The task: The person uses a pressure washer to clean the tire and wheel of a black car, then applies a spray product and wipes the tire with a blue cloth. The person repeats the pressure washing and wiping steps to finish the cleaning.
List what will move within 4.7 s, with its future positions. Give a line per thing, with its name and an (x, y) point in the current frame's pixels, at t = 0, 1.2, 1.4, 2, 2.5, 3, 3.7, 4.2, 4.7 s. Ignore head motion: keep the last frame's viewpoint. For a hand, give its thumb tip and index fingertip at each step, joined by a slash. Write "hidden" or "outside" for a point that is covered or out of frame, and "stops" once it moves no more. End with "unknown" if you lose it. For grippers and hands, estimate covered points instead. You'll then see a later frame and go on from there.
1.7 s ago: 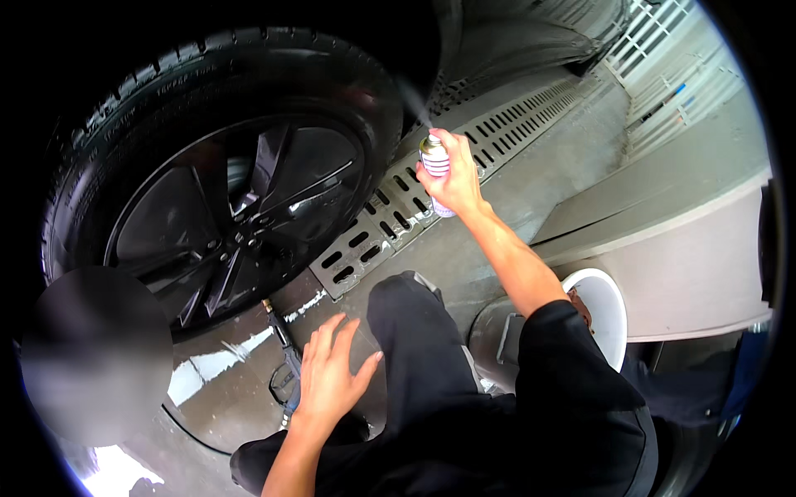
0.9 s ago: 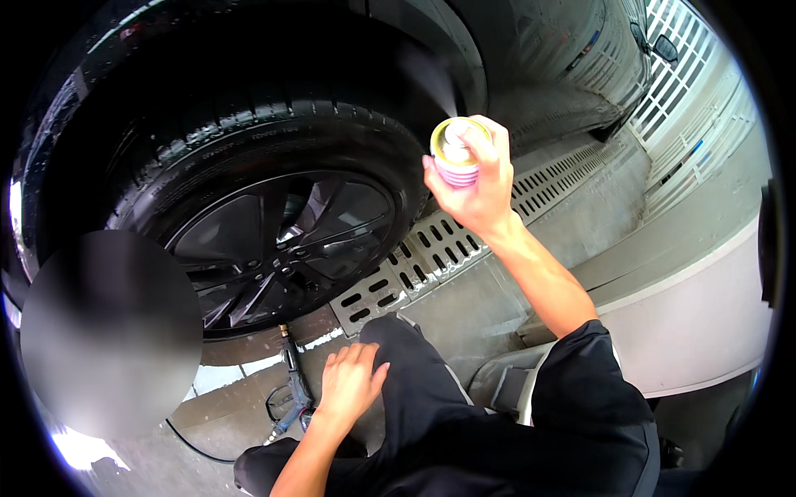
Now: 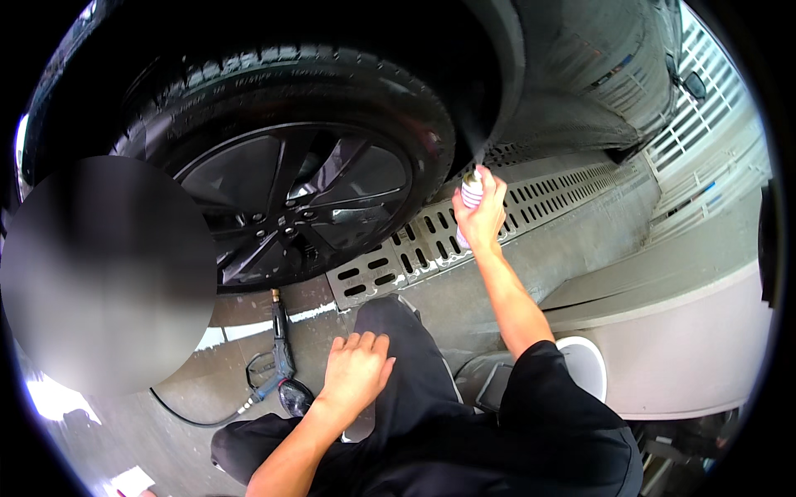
aerosol spray can: (470, 201) (445, 269) (425, 305) (436, 316) stops
blue microfiber cloth: hidden (554, 368) (554, 368) (554, 368) (691, 345) (426, 313) (474, 81) (493, 74) (488, 123)
left hand: (389, 363)/(382, 345) (396, 383)/(390, 366) (378, 366)/(375, 344) (368, 325)/(369, 314) (403, 327)/(404, 315) (459, 277)/(463, 267) (495, 53)/(505, 49) (504, 72)/(512, 67) (491, 87)/(493, 83)
right hand: (459, 191)/(480, 166) (433, 262)/(454, 237) (418, 314)/(433, 294) (547, 375)/(546, 384) (705, 396)/(707, 372) (512, 375)/(494, 328) (530, 343)/(524, 345) stops

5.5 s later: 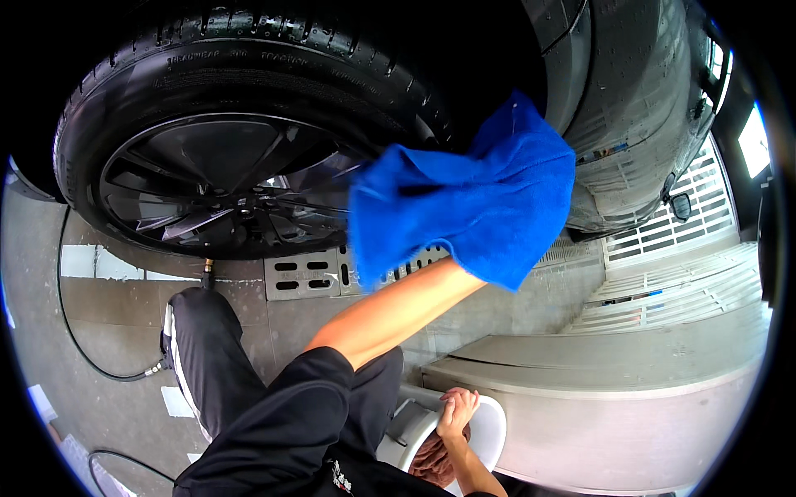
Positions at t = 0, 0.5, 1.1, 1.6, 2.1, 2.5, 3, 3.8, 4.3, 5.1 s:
aerosol spray can: (364, 343) (364, 343) (364, 343) (364, 343) (364, 343) (412, 331) (501, 302) (461, 252) (420, 249) (492, 230)
blue microfiber cloth: (479, 199) (475, 220) (416, 244) (409, 265) (382, 328) (388, 342) (368, 314) (365, 321) (372, 328) (375, 328)
left hand: (522, 167)/(517, 167) (502, 190)/(489, 199) (428, 222)/(424, 221) (430, 275)/(437, 250) (419, 345)/(446, 310) (418, 365)/(442, 332) (403, 345)/(409, 307) (411, 347)/(412, 313) (416, 352)/(425, 318) (409, 367)/(429, 307)
right hand: (450, 397)/(443, 399) (450, 401)/(443, 402) (453, 404)/(444, 406) (443, 403)/(440, 402) (409, 386)/(416, 372) (359, 348)/(371, 326) (496, 303)/(537, 289) (452, 234)/(488, 218) (409, 243)/(429, 224) (464, 223)/(503, 205)

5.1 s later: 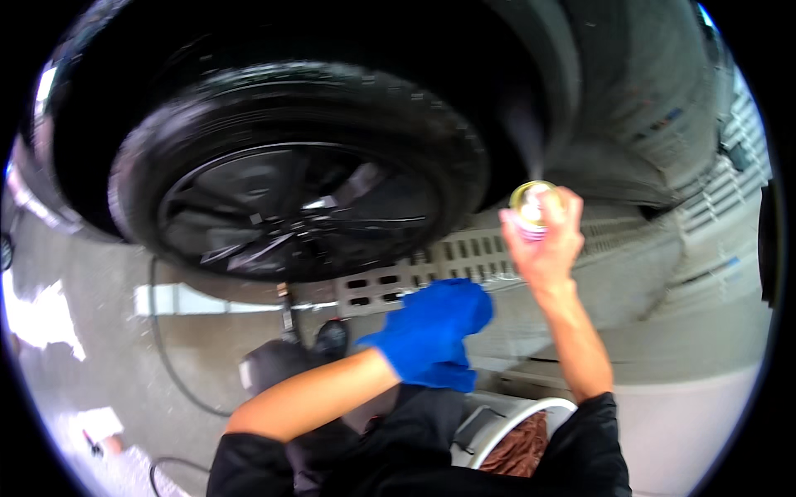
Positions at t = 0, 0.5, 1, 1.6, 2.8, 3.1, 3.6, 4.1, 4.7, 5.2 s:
aerosol spray can: (531, 214) (526, 234) (436, 302) hidden (437, 297) stops
blue microfiber cloth: (432, 332) (432, 327) (418, 354) (430, 329) (417, 331) (425, 332) (430, 333) stops
left hand: (467, 370)/(485, 305) (467, 368)/(483, 303) (460, 359)/(467, 328) (480, 368)/(485, 309) (481, 339)/(477, 308) (482, 325)/(476, 306) (490, 332)/(488, 314) (484, 329)/(481, 315) (465, 328)/(467, 312) (471, 319)/(474, 310)
right hand: (506, 213)/(536, 186) (506, 221)/(532, 200) (434, 308)/(447, 290) (539, 101)/(576, 118) (503, 188)/(554, 187) (515, 179)/(567, 173) (510, 177)/(556, 173) (522, 161)/(567, 158) (531, 168)/(546, 170) (530, 167)/(542, 173)

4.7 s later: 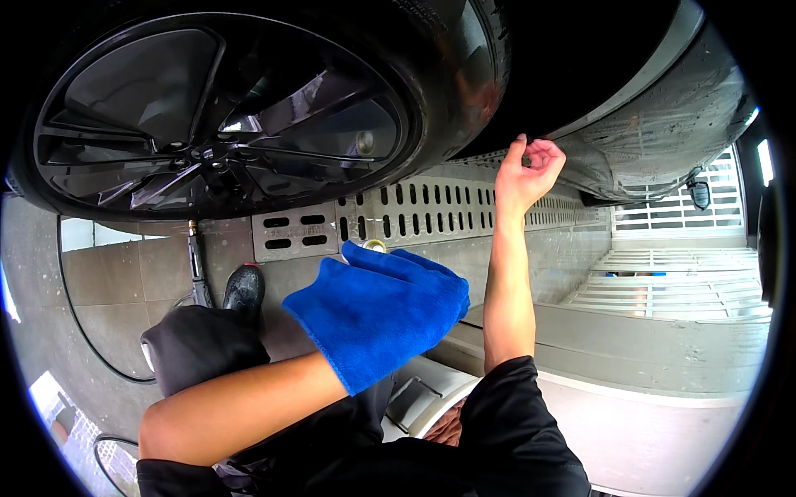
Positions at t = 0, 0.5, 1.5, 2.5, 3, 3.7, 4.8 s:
blue microfiber cloth: (376, 314) (379, 318) (312, 346) (374, 298) (147, 189) (445, 157) (462, 272)
left hand: (419, 313)/(423, 294) (428, 306)/(434, 296) (388, 354)/(390, 333) (472, 350)/(473, 300) outside (480, 162)/(472, 169) (527, 296)/(533, 284)
right hand: (519, 133)/(536, 141) (518, 132)/(530, 143) (421, 160)/(440, 174) unknown

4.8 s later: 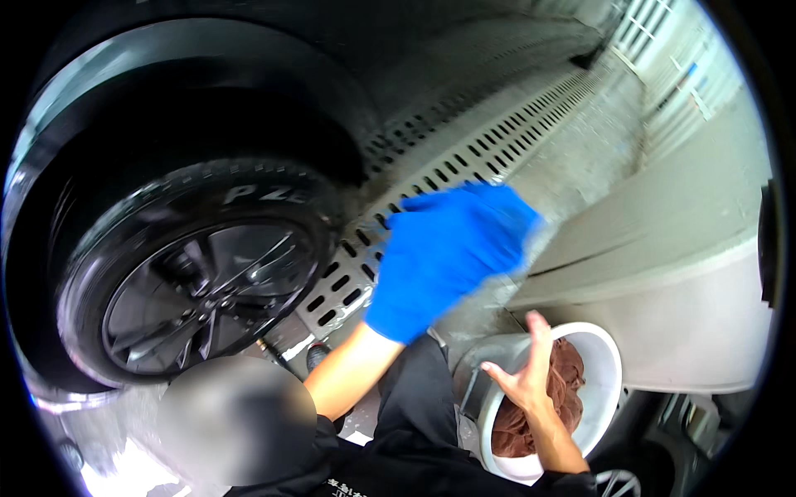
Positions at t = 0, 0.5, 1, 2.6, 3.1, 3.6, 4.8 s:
blue microfiber cloth: (448, 255) (570, 382) (563, 372) stops
pressure washer gun with hose: (277, 357) (277, 357) (276, 362) (442, 347) (429, 316) (390, 254) (355, 199)
left hand: (482, 251)/(489, 230) (528, 423)/(538, 410) (273, 365)/(263, 374) (450, 465)/(401, 334) (263, 444)/(237, 440) (308, 442)/(285, 447) (346, 433)/(322, 440)
right hand: (483, 364)/(527, 320) (666, 419)/(672, 390) (547, 406)/(557, 393) (343, 462)/(394, 371) (441, 302)/(419, 311) (385, 230)/(377, 245) (337, 191)/(343, 211)

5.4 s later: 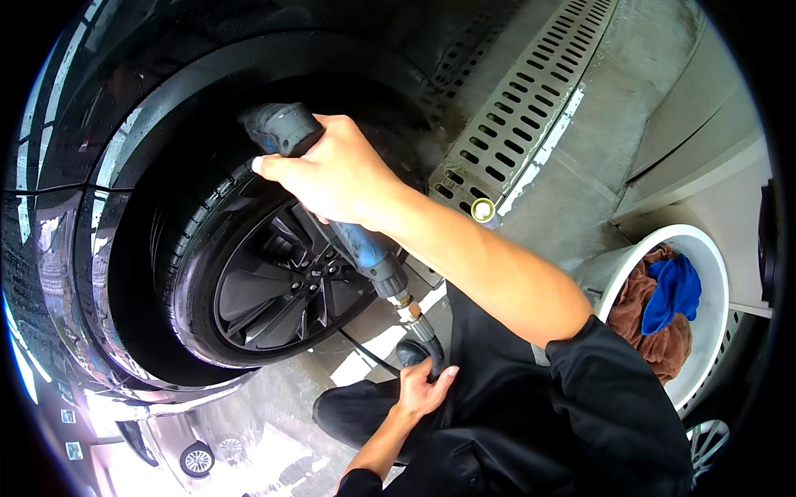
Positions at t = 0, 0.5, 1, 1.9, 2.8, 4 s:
pressure washer gun with hose: (311, 162) (297, 169) (424, 146) (418, 131) (448, 181) (454, 193)
left hand: (457, 367)/(437, 378) (466, 368)/(445, 381) (475, 373)/(453, 383) (473, 359)/(457, 368) (466, 371)/(451, 384) (466, 372)/(451, 386)
right hand: (268, 168)/(289, 163) (254, 193)/(273, 173) (388, 138)/(411, 156) (389, 123)/(401, 134) (425, 176)/(435, 177) (426, 192)/(438, 192)

